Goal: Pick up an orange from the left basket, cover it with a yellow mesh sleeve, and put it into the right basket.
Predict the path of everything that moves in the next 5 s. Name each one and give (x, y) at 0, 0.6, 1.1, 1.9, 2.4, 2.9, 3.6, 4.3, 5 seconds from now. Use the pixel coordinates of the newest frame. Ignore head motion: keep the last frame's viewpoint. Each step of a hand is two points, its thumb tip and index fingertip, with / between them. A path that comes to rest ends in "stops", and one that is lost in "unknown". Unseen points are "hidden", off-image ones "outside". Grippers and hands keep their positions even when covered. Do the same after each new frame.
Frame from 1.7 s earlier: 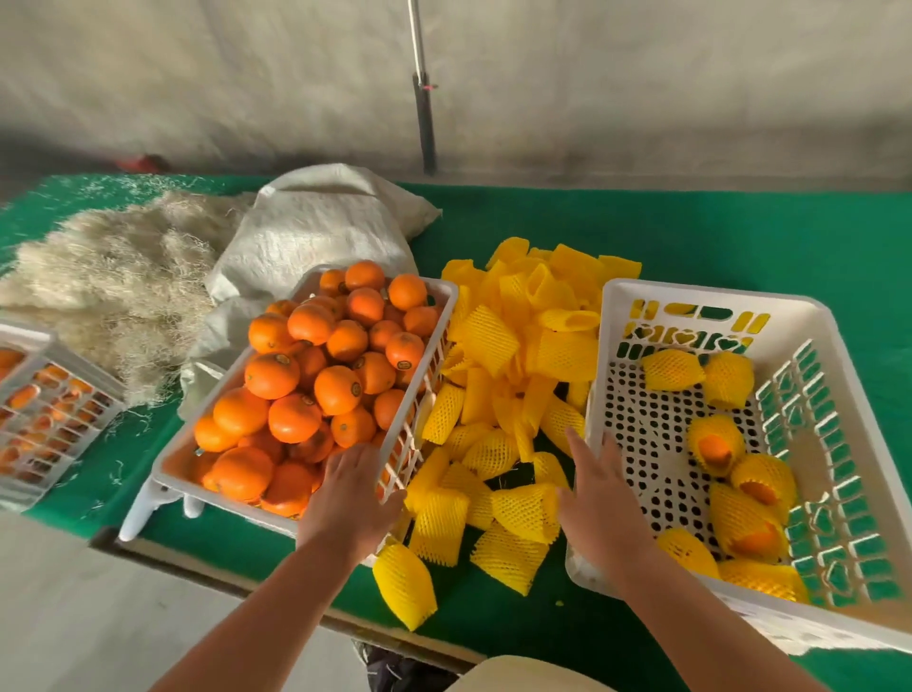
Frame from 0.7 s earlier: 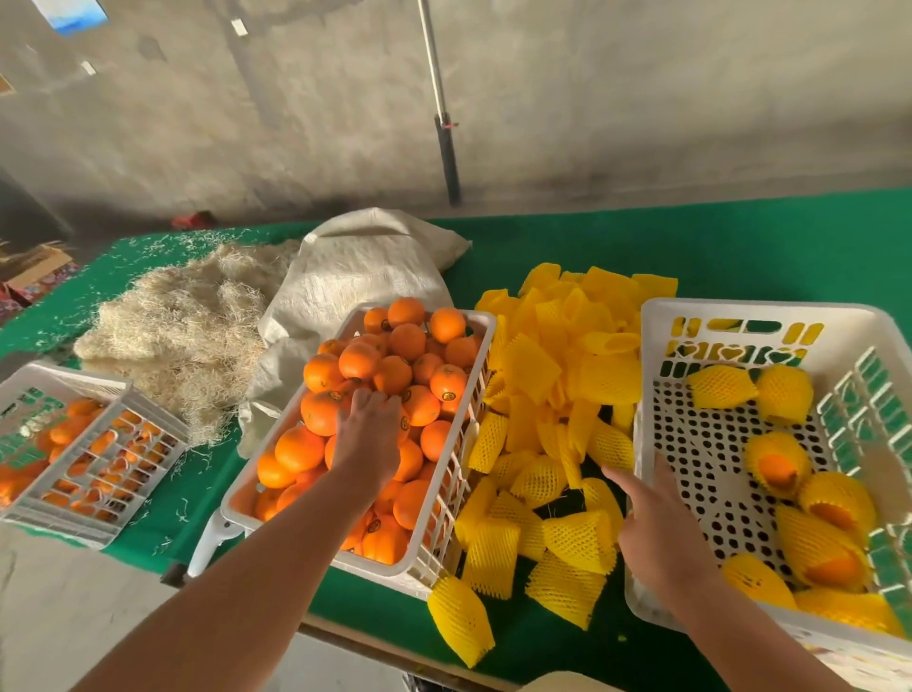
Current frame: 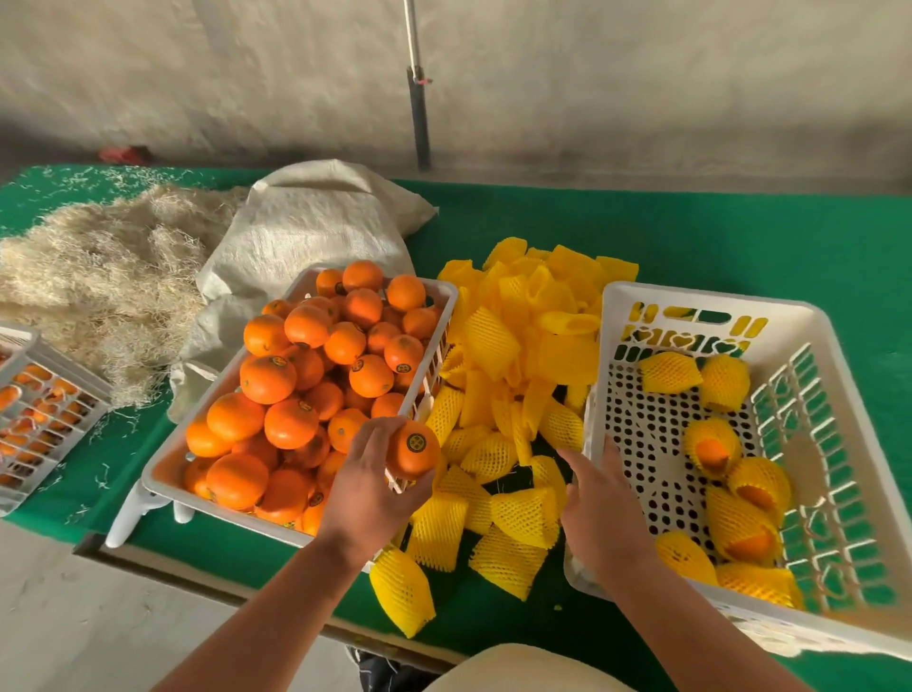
orange: (413, 448) (424, 453) (429, 453) (440, 475) (539, 596) (532, 576) (525, 483) (508, 482) (516, 469)
yellow mesh sleeve: (489, 341) (489, 341) (478, 347) (548, 518) (555, 525) (556, 508) (553, 488) (531, 465) (534, 465)
left hand: (434, 475)/(408, 422) (442, 481)/(416, 422) (442, 482)/(418, 422) (460, 511)/(447, 445) (558, 654)/(581, 508) (568, 613)/(547, 517) (556, 486)/(524, 458) (546, 495)/(522, 477) (536, 506)/(494, 441)
right hand: (569, 485)/(562, 437) (522, 409)/(516, 386) (507, 390)/(496, 369) (568, 500)/(568, 476) (577, 504)/(562, 518) (565, 516)/(565, 456) (559, 511)/(571, 451) (530, 528)/(525, 459) (509, 518)/(588, 413)

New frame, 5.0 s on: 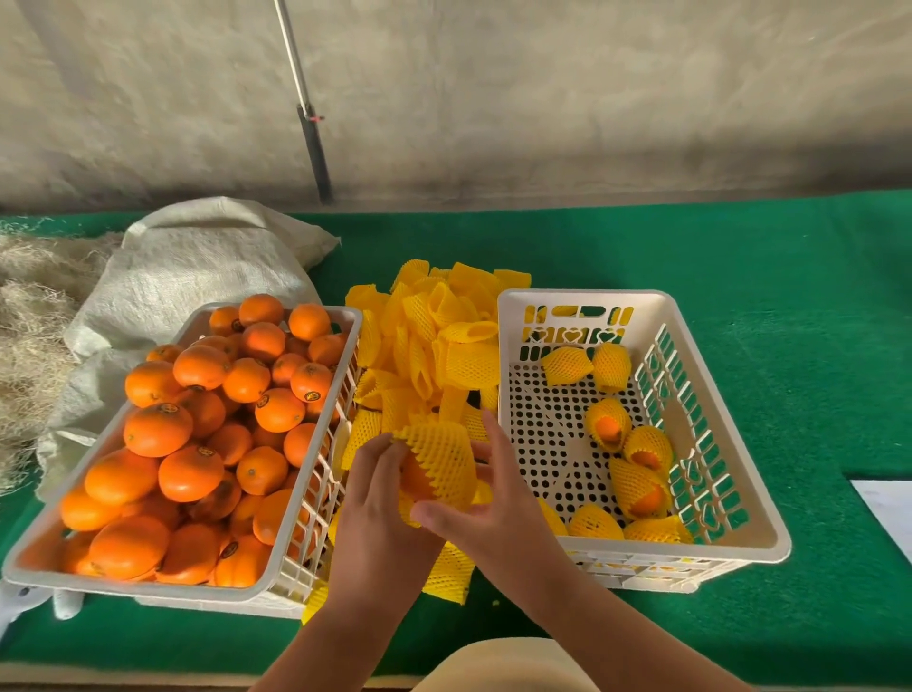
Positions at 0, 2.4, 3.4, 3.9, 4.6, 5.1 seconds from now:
orange: (425, 469) (529, 368) stops
yellow mesh sleeve: (439, 462) (529, 368) stops
orange: (191, 472) (191, 472) (172, 448) (162, 435) (287, 490) (284, 491)
left hand: (448, 501)/(400, 447) (310, 501)/(304, 491) (211, 495)/(208, 462) (231, 507)/(212, 455) (312, 508)/(267, 468) (313, 504)/(264, 471)
right hand: (414, 512)/(479, 405) (512, 391)/(548, 369) (495, 486)/(482, 441) (493, 482)/(483, 438) (482, 486)/(477, 443) (484, 505)/(469, 475)

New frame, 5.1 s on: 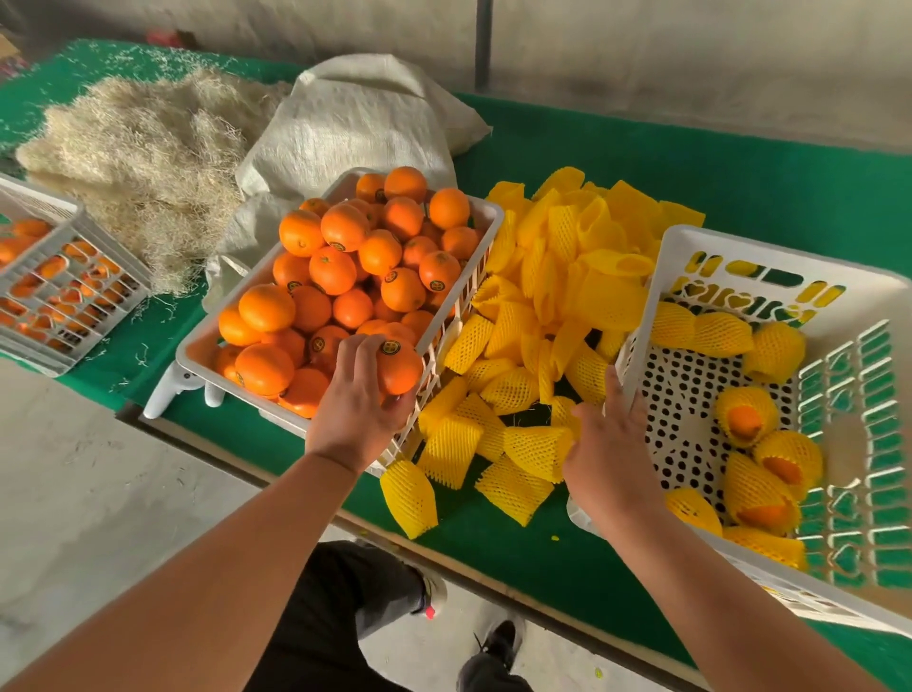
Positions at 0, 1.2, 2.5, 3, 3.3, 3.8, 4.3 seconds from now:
orange: (395, 367) (395, 367) (507, 437) (534, 434) (515, 399) (519, 394) (515, 375)
yellow mesh sleeve: (539, 451) (532, 450) (538, 404) (538, 394) (532, 395) (526, 380) (535, 367)
left hand: (418, 387)/(382, 342) (419, 390)/(384, 342) (531, 484)/(522, 393) (567, 454)/(533, 410) (550, 397)/(513, 388) (557, 409)/(521, 389) (549, 379)/(519, 378)
right hand: (580, 448)/(572, 413) (563, 476)/(557, 440) (556, 410)/(548, 382) (539, 432)/(551, 379) (547, 424)/(551, 374) (535, 425)/(543, 373) (537, 426)/(538, 375)

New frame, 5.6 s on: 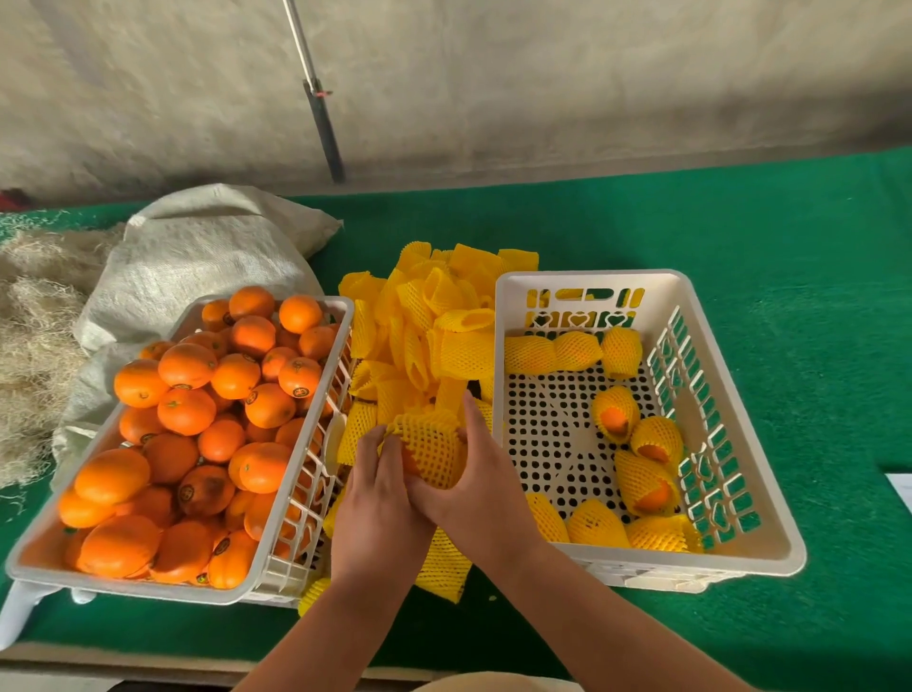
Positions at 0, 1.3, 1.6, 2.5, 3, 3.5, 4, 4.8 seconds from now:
orange: (423, 449) (485, 434) (564, 398) (575, 376) (575, 384) stops
yellow mesh sleeve: (429, 445) (485, 432) (564, 398) (575, 376) (575, 384) stops
orange: (264, 467) (264, 467) (264, 467) (264, 467) (264, 467) (264, 467) (266, 466) (325, 476)
left hand: (438, 485)/(396, 439) (495, 451)/(471, 399) (340, 448)/(312, 414) (304, 480)/(295, 459) (302, 486)/(269, 431) (290, 464)/(269, 435) (276, 473)/(242, 446) (328, 500)/(317, 455)
right hand: (396, 470)/(469, 383) (486, 410)/(508, 386) (557, 368)/(588, 363) (556, 368)/(592, 356) (552, 392)/(585, 364) (468, 481)/(499, 425) (465, 484)/(498, 428) (468, 615)/(466, 599)

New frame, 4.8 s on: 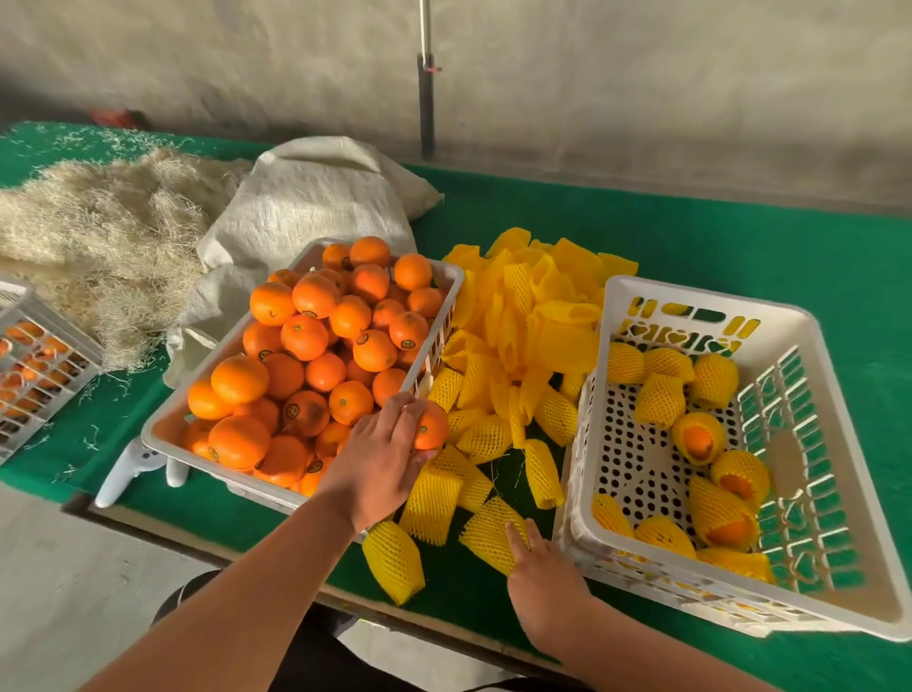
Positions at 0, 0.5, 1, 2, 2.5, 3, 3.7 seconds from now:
orange: (426, 425) (426, 422) (426, 429) (539, 443) (539, 438) (525, 410) (584, 427)
yellow mesh sleeve: (494, 534) (484, 493) (546, 459) (561, 421) (549, 412) (537, 398) (594, 420)
left hand: (432, 447)/(424, 403) (433, 443)/(424, 398) (437, 457)/(429, 407) (549, 425)/(531, 423) (573, 460)/(551, 428) (553, 441)/(517, 397) (598, 454)/(594, 409)
right hand: (527, 590)/(523, 576) (505, 494)/(500, 501) (572, 449)/(562, 434) (549, 471)/(570, 419) (542, 477)/(568, 415) (576, 467)/(588, 431) (636, 410)/(582, 406)

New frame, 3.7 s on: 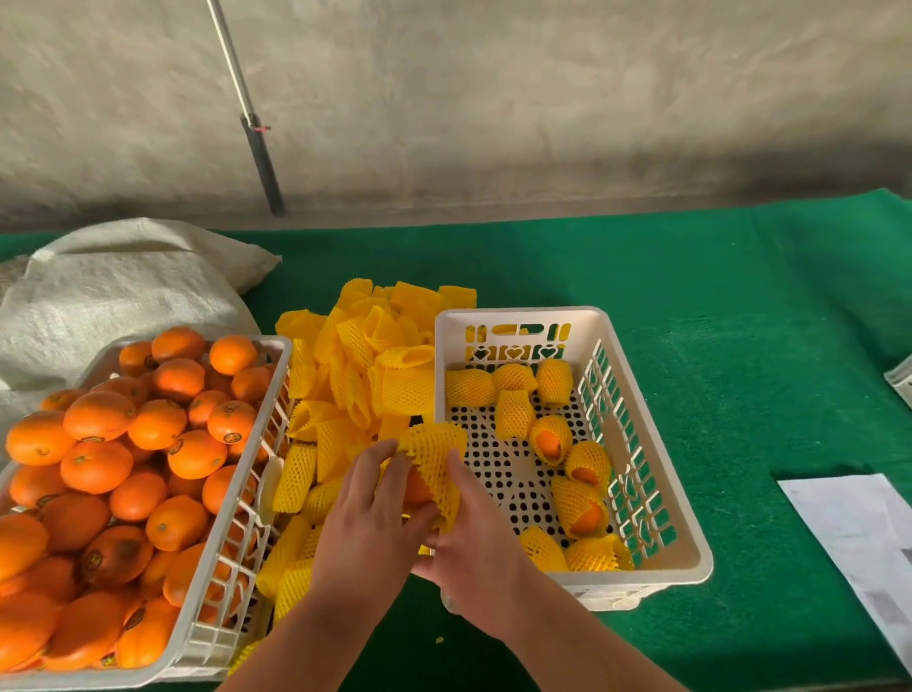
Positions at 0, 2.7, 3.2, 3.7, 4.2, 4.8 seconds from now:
orange: (423, 475) (470, 415) stops
yellow mesh sleeve: (435, 464) (470, 415) stops
yellow mesh sleeve: (244, 658) hidden (336, 556) (343, 538) (333, 532) (322, 530)

